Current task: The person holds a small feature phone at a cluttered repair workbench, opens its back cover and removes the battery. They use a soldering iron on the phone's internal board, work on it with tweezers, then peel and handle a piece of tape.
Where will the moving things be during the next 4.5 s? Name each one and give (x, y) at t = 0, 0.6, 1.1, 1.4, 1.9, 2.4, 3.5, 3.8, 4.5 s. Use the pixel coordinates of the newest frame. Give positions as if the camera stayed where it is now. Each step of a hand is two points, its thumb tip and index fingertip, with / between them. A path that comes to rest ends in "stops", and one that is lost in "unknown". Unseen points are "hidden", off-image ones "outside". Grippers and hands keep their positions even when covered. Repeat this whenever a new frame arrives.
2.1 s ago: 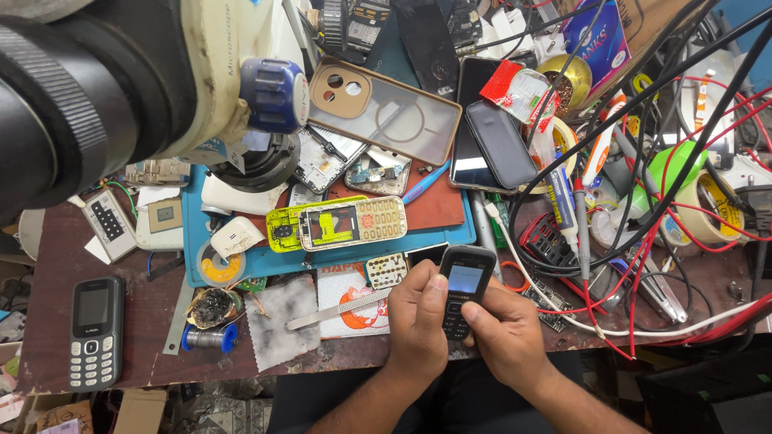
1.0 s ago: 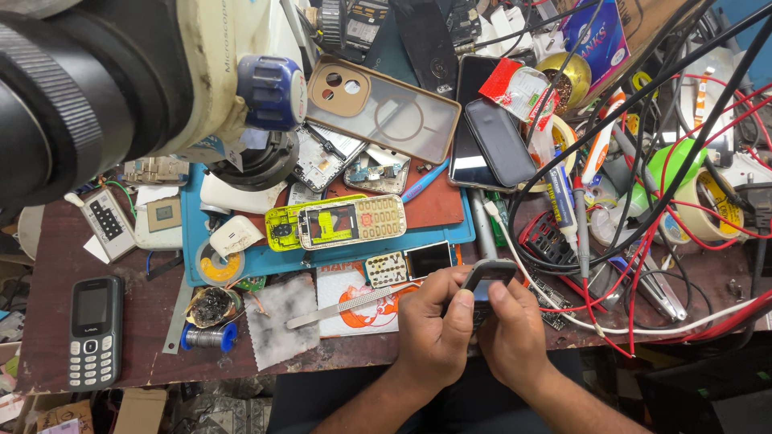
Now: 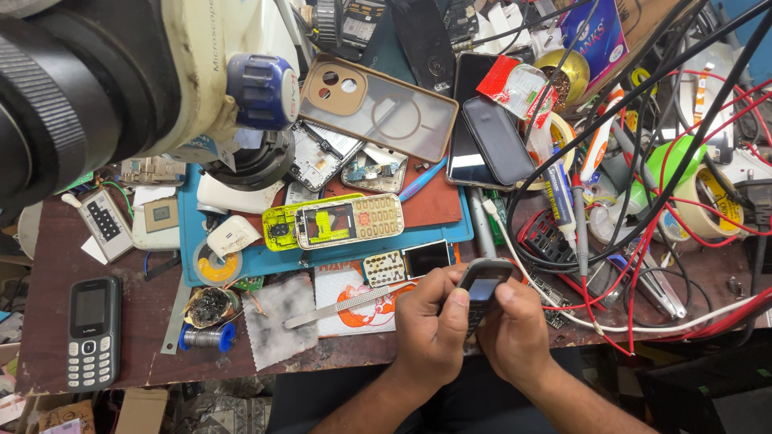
black feature phone with grey back: (481, 291) (567, 214) (583, 249) (586, 248) (594, 254) (614, 263) (602, 263) (602, 264) (594, 262)
left hand: (467, 293)/(471, 297) (548, 202)/(553, 227) (575, 242)/(571, 261) (574, 245)/(571, 265) (584, 252)/(578, 273) (607, 261)/(603, 281) (592, 262)/(586, 280) (594, 263)/(589, 282) (580, 252)/(579, 274)
right hand: (508, 285)/(462, 275) (566, 255)/(547, 215) (558, 273)/(555, 243) (567, 280)/(559, 238) (570, 285)/(563, 245) (589, 294)/(581, 252) (582, 296)/(576, 250) (572, 292)/(569, 252) (585, 288)/(573, 256)

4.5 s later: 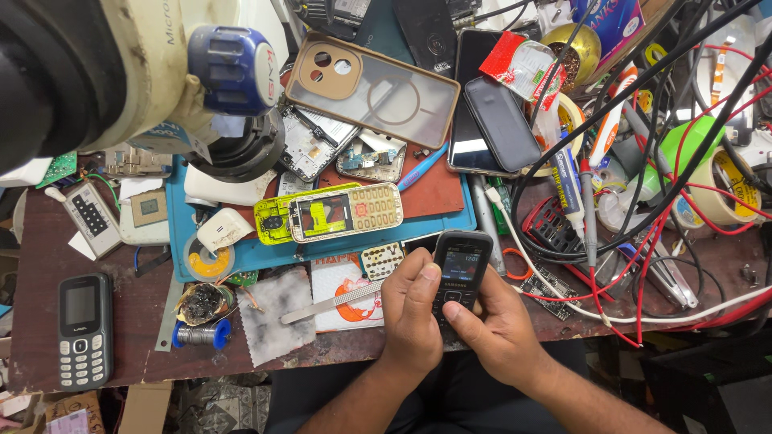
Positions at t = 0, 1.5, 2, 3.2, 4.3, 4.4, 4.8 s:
black feature phone with grey back: (458, 278) (454, 285) (454, 284) (449, 278) (487, 351) (495, 339) (412, 322)
left hand: (429, 268)/(434, 296) (425, 277)/(432, 302) (426, 276)/(429, 301) (448, 285)/(438, 251) (480, 331)/(491, 347) (480, 319)/(487, 304) (356, 298)/(427, 255)
right hand: (452, 310)/(444, 269) (445, 317)/(438, 275) (443, 317)/(438, 274) (466, 299)/(453, 256) (510, 275)/(437, 261) (505, 267)/(427, 264) (473, 280)/(445, 262)

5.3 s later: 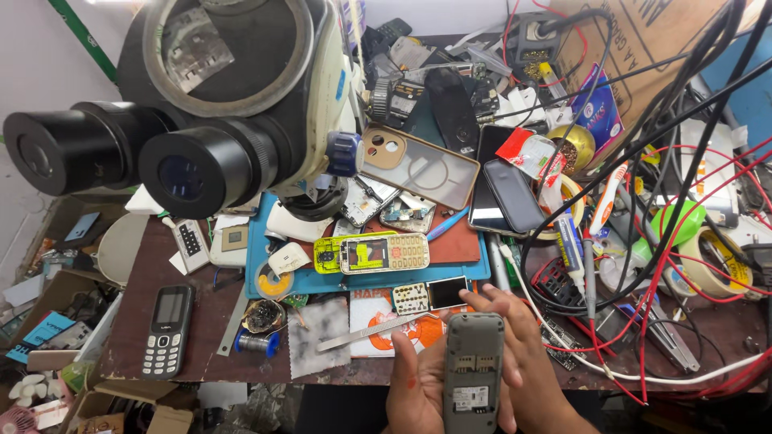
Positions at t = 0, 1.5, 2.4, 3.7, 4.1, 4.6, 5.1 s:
black feature phone with grey back: (473, 374) (409, 336) (376, 340) (391, 334) (387, 360) (395, 356) (418, 322)
silver electric screwdriver: (498, 268) (498, 268) (526, 263) (640, 281) (503, 262) (398, 290) (547, 294)
neon yellow phone housing: (363, 253) (363, 253) (363, 253) (363, 253) (363, 253) (373, 252) (467, 260)
cream phone faceplate with keypad: (385, 253) (385, 253) (385, 253) (385, 253) (385, 253) (384, 252) (489, 285)
left hand: (383, 334)/(498, 310) (443, 343)/(414, 309) (382, 343)/(372, 295) (410, 336)/(393, 291) (395, 371)/(375, 313) (406, 367)/(385, 312) (446, 320)/(421, 297)
right hand: (468, 355)/(452, 313) (623, 308)/(580, 304) (531, 278)/(541, 231) (574, 277)/(593, 262) (448, 286)/(489, 283) (402, 274)/(410, 256) (502, 256)/(532, 268)

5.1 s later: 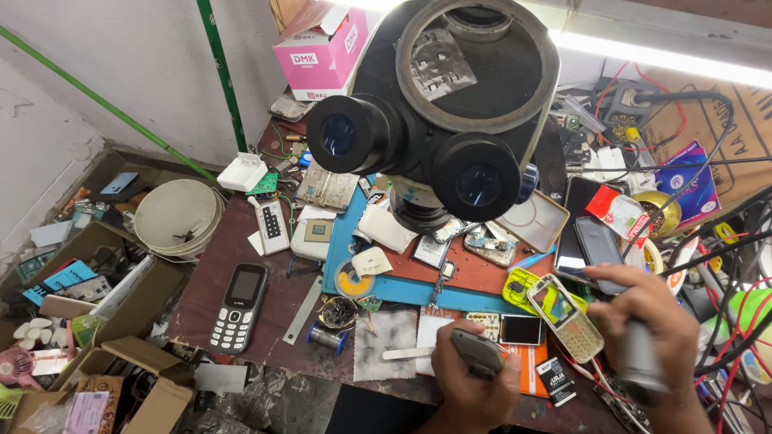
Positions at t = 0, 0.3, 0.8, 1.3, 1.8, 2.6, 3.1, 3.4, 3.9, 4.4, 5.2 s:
black feature phone with grey back: (478, 352) (446, 371) (440, 373) (476, 324) (498, 325) (495, 330) (500, 331) (505, 332) (510, 334) (512, 336) (518, 338)
silver electric screwdriver: (639, 353) (568, 329) (478, 314) (636, 350) (651, 406) (655, 406) (658, 407) (678, 415) (683, 391) (684, 377) outside
left hand: (513, 356)/(479, 326) (459, 383)/(438, 322) (447, 386)/(429, 324) (510, 332)/(446, 288) (553, 362)/(523, 317) (533, 356)/(526, 343) (538, 357)/(531, 346) (541, 362)/(533, 350) (543, 366)/(538, 354) (547, 365)/(542, 348) (549, 363)/(546, 348)
right hand: (585, 304)/(618, 323) (495, 291)/(505, 287) (437, 301)/(437, 276) (594, 330)/(599, 309) (625, 399)/(623, 373) (625, 403)/(622, 378) (630, 404)/(627, 381) (639, 413)/(636, 390) (635, 382)/(630, 366) (685, 370)/(648, 352) outside

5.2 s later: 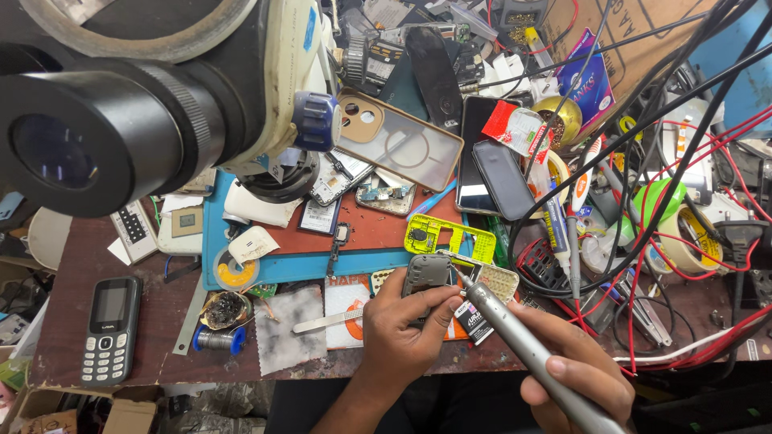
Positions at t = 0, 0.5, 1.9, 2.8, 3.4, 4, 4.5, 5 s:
black feature phone with grey back: (426, 283) (428, 287) (424, 285) (429, 296) (442, 301) (444, 297) (437, 294) (436, 285)
silver electric screwdriver: (539, 360) (535, 360) (567, 363) (626, 366) (621, 335) (617, 354) (618, 313) (526, 377)
left hand: (458, 301)/(454, 287) (459, 304)/(456, 289) (454, 304)/(450, 287) (470, 331)/(459, 307) (476, 338)/(468, 318) (479, 341)/(470, 320) (485, 346)/(467, 304) (456, 307)/(458, 292)
right hand: (523, 386)/(558, 355) (510, 379)/(545, 353) (529, 371)/(565, 336) (613, 391)/(624, 335) (615, 340)/(614, 308) (629, 364)/(622, 324) (640, 316)/(627, 288) (563, 417)/(549, 354)

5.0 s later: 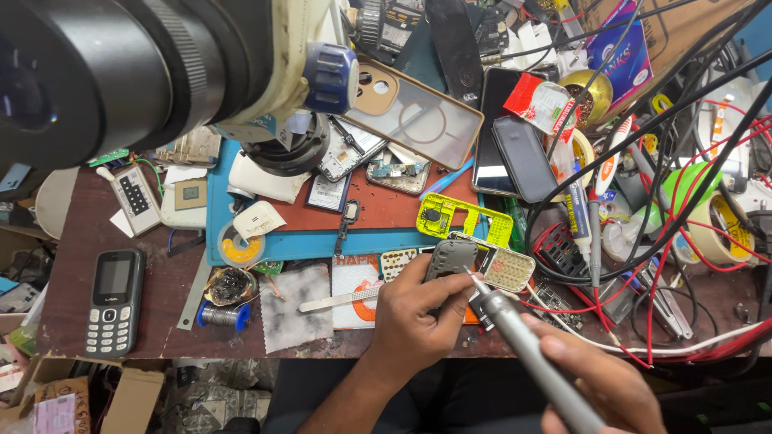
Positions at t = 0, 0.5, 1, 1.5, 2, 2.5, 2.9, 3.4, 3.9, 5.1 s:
black feature phone with grey back: (449, 268) (461, 271) (458, 275) (459, 277) (460, 277) (458, 269) (447, 278) (345, 273) (405, 254) (411, 267)
silver electric screwdriver: (540, 365) (526, 361) (529, 364) (535, 363) (542, 366) (566, 356) (625, 329) (479, 248) (620, 252) (589, 255)
left hand: (469, 290)/(473, 275) (463, 298)/(483, 278) (461, 302)/(473, 286) (461, 305)/(478, 293) (467, 304)/(480, 300) (465, 298)/(475, 292) (469, 302)/(463, 299) (371, 275)/(341, 269) (457, 268)/(436, 243) (447, 277)/(441, 264)
right hand: (578, 407)/(566, 342) (537, 411)/(560, 375) (530, 413)/(568, 404) (534, 394)/(547, 330) (538, 391)/(588, 387) (591, 384)/(590, 338) (663, 315)/(644, 301) (475, 243)/(495, 233) (659, 242)/(645, 235) (599, 249)/(603, 236)

